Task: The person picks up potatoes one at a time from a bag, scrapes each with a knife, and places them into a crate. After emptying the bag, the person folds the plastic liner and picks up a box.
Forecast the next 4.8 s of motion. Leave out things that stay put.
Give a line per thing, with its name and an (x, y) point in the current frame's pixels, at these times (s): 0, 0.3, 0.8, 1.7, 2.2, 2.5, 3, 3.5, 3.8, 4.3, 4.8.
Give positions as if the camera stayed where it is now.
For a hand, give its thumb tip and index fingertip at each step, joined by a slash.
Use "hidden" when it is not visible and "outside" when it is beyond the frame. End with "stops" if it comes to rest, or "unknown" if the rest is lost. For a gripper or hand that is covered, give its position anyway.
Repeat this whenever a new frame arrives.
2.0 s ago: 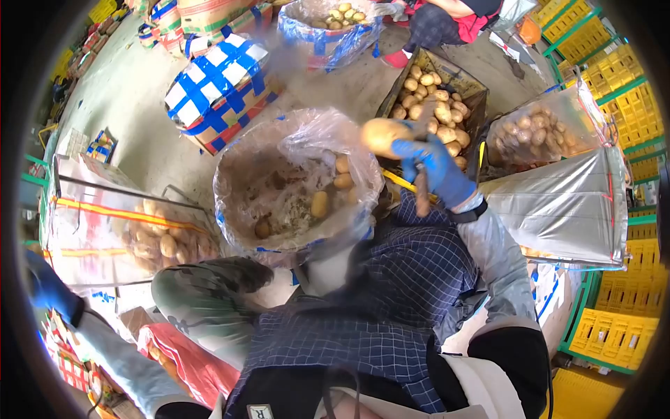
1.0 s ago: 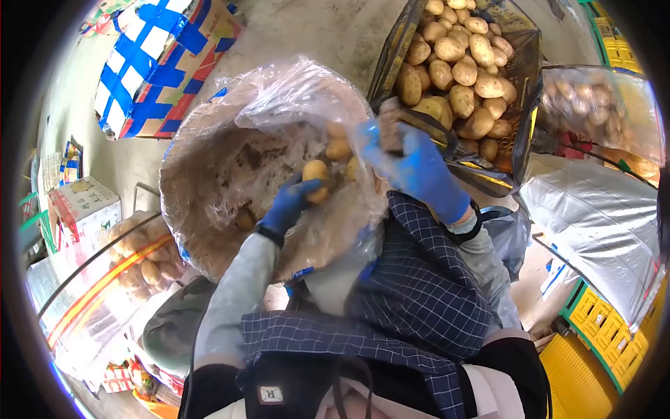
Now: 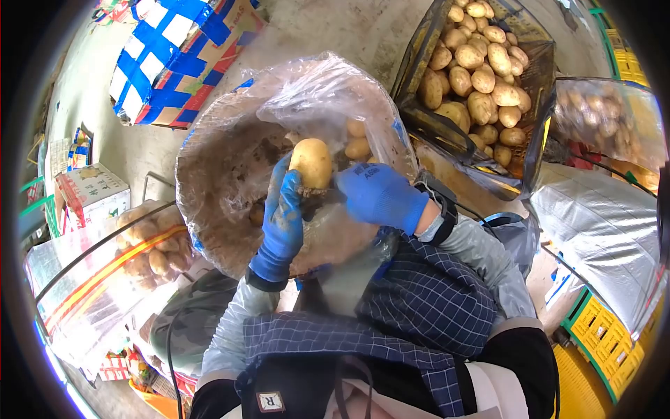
wooden-handled knife: (335, 186) (358, 170) (471, 151) (409, 138) (447, 147) (464, 147) (451, 128) (388, 154) (409, 137) (478, 147) (397, 164)
oval yellow potato: (311, 166) (319, 191) (482, 97) (478, 101) hidden hidden hidden hidden hidden hidden hidden
dirt-speckled potato: (357, 149) (357, 149) (357, 148) (369, 148) (421, 105) (477, 87) hidden hidden hidden hidden hidden
smooth yellow potato: (372, 169) (372, 169) (372, 169) (372, 169) (372, 169) (367, 168) (356, 166) (339, 163) (366, 154) (488, 97) hidden
round yellow potato: (356, 127) (356, 127) (356, 127) (356, 127) (356, 127) (356, 127) (356, 127) (357, 131) (357, 134) (357, 137) (330, 157)
left hand: (301, 178)/(295, 155) (322, 218)/(310, 170) (354, 166)/(348, 147) (368, 174)/(366, 140) (339, 141)/(340, 135) (378, 170)/(377, 159) (385, 179)/(381, 159) (325, 154)/(365, 168) (342, 160)/(345, 151) (359, 138)/(356, 129) (325, 168)/(338, 149)
right hand: (352, 194)/(343, 180) (334, 192)/(315, 152) (494, 108)/(472, 101) (380, 163)/(378, 128) (441, 116)/(420, 122) (485, 103)/(458, 95) (440, 111)/(419, 100) (369, 167)/(361, 130) (388, 157)/(377, 146) (498, 112)/(477, 104) (368, 175)/(365, 129)

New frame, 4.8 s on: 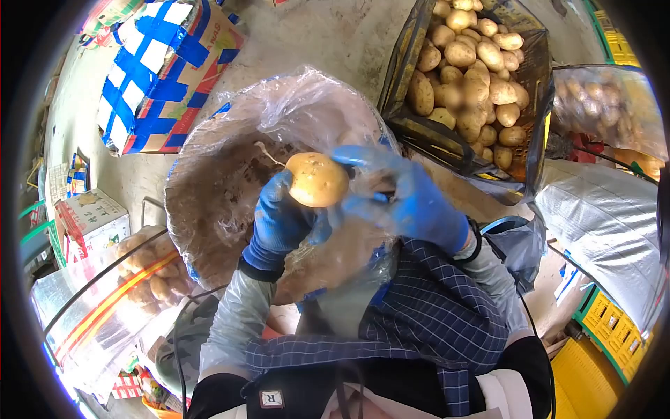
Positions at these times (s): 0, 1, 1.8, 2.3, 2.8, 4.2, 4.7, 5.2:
wooden-handled knife: (383, 189) (469, 159) (422, 150) (327, 349) (302, 303) (279, 311) (275, 331) hidden
round yellow potato: (316, 179) (496, 100) stops
large mud-caked potato: hidden hidden (293, 176) (233, 388) (204, 399) (217, 368) (218, 350) (243, 340)
clear plastic liner: (283, 168) (297, 174) (302, 175) (272, 195) stops
left hand: (306, 199)/(321, 173) (317, 168)/(321, 154) (307, 187)/(288, 153) (218, 412)/(219, 346) (203, 418)/(169, 367) (245, 394)/(187, 334) (241, 363)/(184, 325) (258, 351)/(212, 318)
right hand: (352, 204)/(344, 153) (473, 122)/(450, 107) (387, 156)/(377, 134) (316, 371)/(298, 321) (322, 311)/(312, 289) (266, 332)/(269, 298) (296, 340)/(292, 332) (330, 271)/(333, 267)

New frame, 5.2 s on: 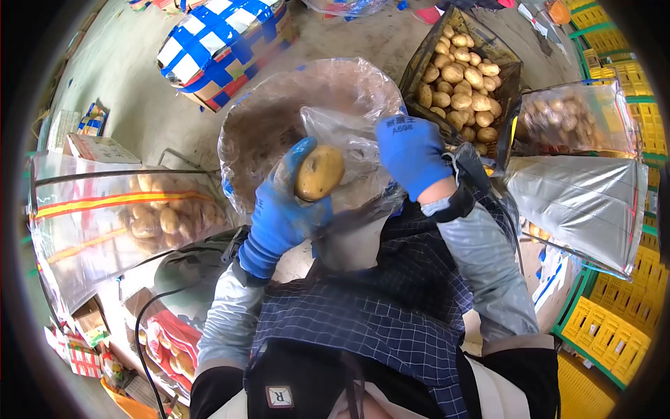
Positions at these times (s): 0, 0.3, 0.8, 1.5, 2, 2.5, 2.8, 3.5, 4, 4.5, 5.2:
wooden-handled knife: hidden hidden hidden (440, 128) (471, 98) (430, 87) (391, 132) (539, 196) (415, 181) (401, 163) (359, 113)
large mud-caked potato: (319, 172) (317, 169) (307, 159) (409, 87) hidden hidden hidden hidden hidden hidden hidden
small dark potato: hidden hidden hidden (271, 197) (291, 172) (303, 158) (349, 140) hidden hidden hidden hidden
clear plastic liner: (314, 136) (314, 136) (314, 136) (314, 136) (314, 136) (314, 136) (314, 136) (314, 136) (316, 152) (310, 149) (281, 129)
white cardboard lid with blue tape: (349, 244) (349, 244) (349, 244) (349, 244) (349, 244) (349, 244) (349, 244) (349, 244) (350, 244) (377, 239) (303, 226)
left hand: (321, 194)/(307, 142) (317, 193)/(305, 142) (282, 167)/(307, 154) (231, 140)/(237, 127) (287, 191)/(276, 186) (314, 167)/(310, 154) (363, 166)/(351, 115) (265, 211)/(256, 208) (223, 204)/(221, 199) (260, 220)/(285, 214) (255, 209)/(273, 184)
right hand: (385, 140)/(386, 139) (371, 155)/(372, 155) (384, 147)/(384, 140) (416, 102)/(408, 103) (448, 76)/(428, 69) (410, 102)/(410, 91) (384, 174)/(372, 145) (522, 207)/(528, 191) (393, 164)/(393, 170) (398, 136)/(401, 140) (347, 134)/(353, 112)

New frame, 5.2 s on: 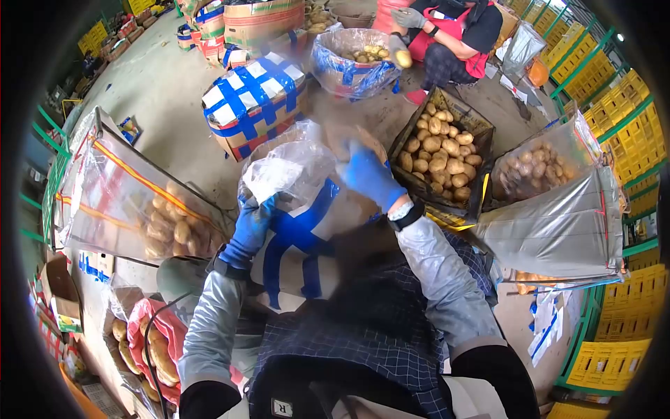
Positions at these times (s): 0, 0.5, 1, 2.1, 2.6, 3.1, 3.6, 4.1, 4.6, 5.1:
wooden-handled knife: (345, 152) (294, 230) (326, 169) hidden hidden hidden hidden hidden hidden hidden
clear plastic liner: (293, 168) (290, 179) (264, 181) (251, 116) (294, 89) (310, 22) outside hidden (482, 16) (530, 74)
open cardboard box with blue tape: (319, 183) (315, 192) (315, 192) (307, 186) (334, 90) (253, 16) (246, 125) (260, 153) stops
white cardboard lid with blue tape: (298, 241) (294, 260) (283, 277) (213, 197) (252, 134) (214, 81) outside outside (419, 14) (468, 34)
left hand: (270, 197)/(284, 192) (282, 188)/(286, 191) (242, 213)/(238, 212) (181, 99)/(190, 92) (294, 70)/(299, 58) (162, 12)/(167, 15) (229, 117)/(237, 110) outside (452, 0)/(445, 14) (497, 46)/(484, 49)
right hand: (337, 164)/(342, 152) (294, 222)/(298, 221) (301, 142)/(307, 145) (316, 194)/(323, 151) (284, 104)/(289, 81) (309, 1)/(310, 5) outside unknown

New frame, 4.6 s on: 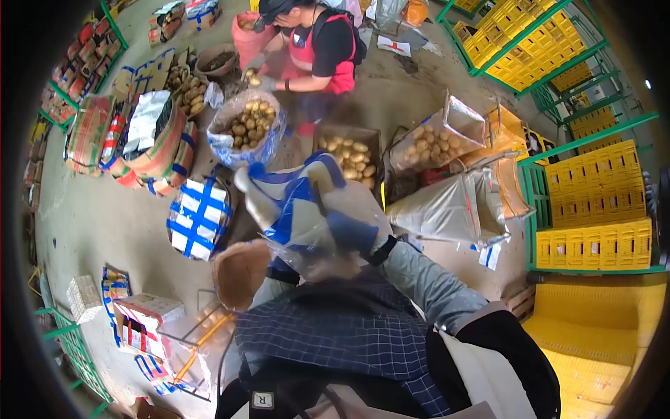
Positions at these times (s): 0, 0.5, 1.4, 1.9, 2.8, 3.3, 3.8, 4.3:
wooden-handled knife: hidden hidden hidden hidden (443, 100) (441, 104) (407, 154) (357, 225)
clear plastic liner: (330, 225) (385, 161) (471, 186) (564, 127) (512, 116) (508, 113) (472, 104) hidden
open cardboard box with blue tape: (246, 272) (246, 272) (246, 272) (246, 272) (246, 272) (246, 272) (246, 272) (242, 240)
white cardboard lid with blue tape: (293, 204) (342, 139) (444, 147) (561, 101) (500, 109) (500, 106) hidden hidden
left hand: (311, 226)/(309, 215) (349, 168)/(341, 165) (447, 157)/(445, 157) (447, 120)/(442, 112) (446, 106)/(443, 105) (447, 113)/(445, 114) (336, 215)/(323, 209) (271, 256)/(271, 252)
right hand: (314, 229)/(307, 228) (395, 173)/(402, 154) (496, 189)/(494, 167) (561, 129)/(568, 124) (504, 119)/(506, 118) (510, 126)/(511, 123) (486, 140)/(482, 138) (358, 232)/(358, 231)

